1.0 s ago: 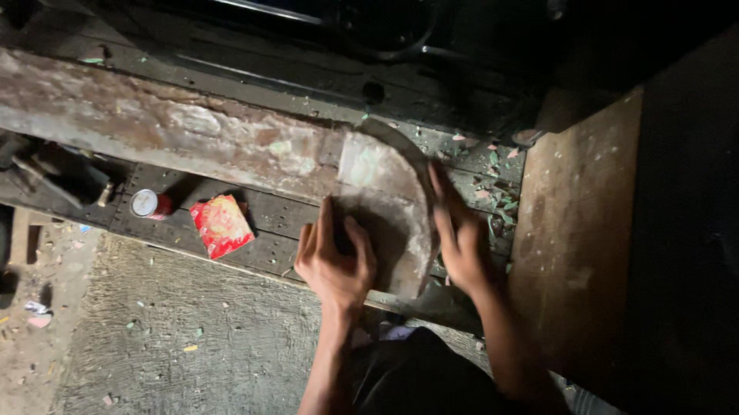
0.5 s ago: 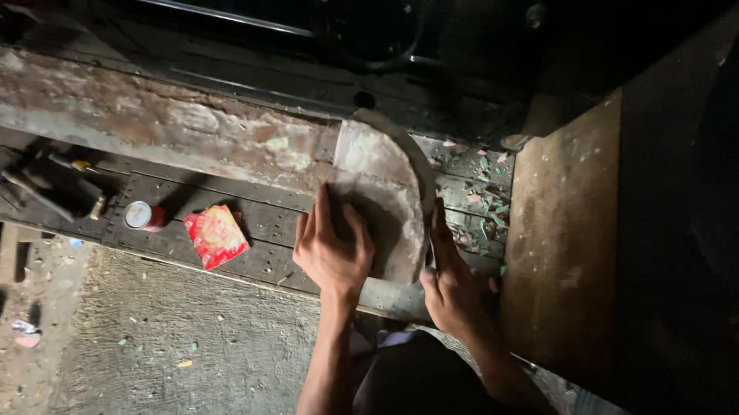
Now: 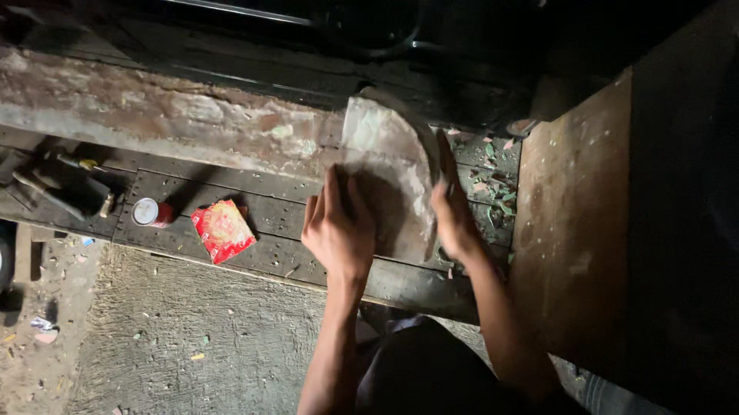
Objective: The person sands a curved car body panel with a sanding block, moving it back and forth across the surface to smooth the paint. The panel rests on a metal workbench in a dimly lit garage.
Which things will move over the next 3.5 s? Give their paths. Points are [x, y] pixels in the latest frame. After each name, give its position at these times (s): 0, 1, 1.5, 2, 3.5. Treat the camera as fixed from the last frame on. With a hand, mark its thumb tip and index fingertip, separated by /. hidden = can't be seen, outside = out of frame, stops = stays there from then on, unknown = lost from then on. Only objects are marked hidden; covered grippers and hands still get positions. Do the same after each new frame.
long curved rusty car body panel: [281, 135] [276, 138] [278, 136] [282, 135] [270, 156]
dark sanding block: [438, 164] [433, 150] [437, 180] [447, 201] [456, 192]
left hand: [347, 178]/[331, 164] [342, 179]/[327, 165] [342, 180]/[328, 166] [344, 178]/[332, 162] [338, 189]/[328, 172]
right hand: [448, 193]/[443, 157] [443, 172]/[435, 147] [446, 182]/[442, 141] [456, 187]/[459, 154] [461, 204]/[473, 154]

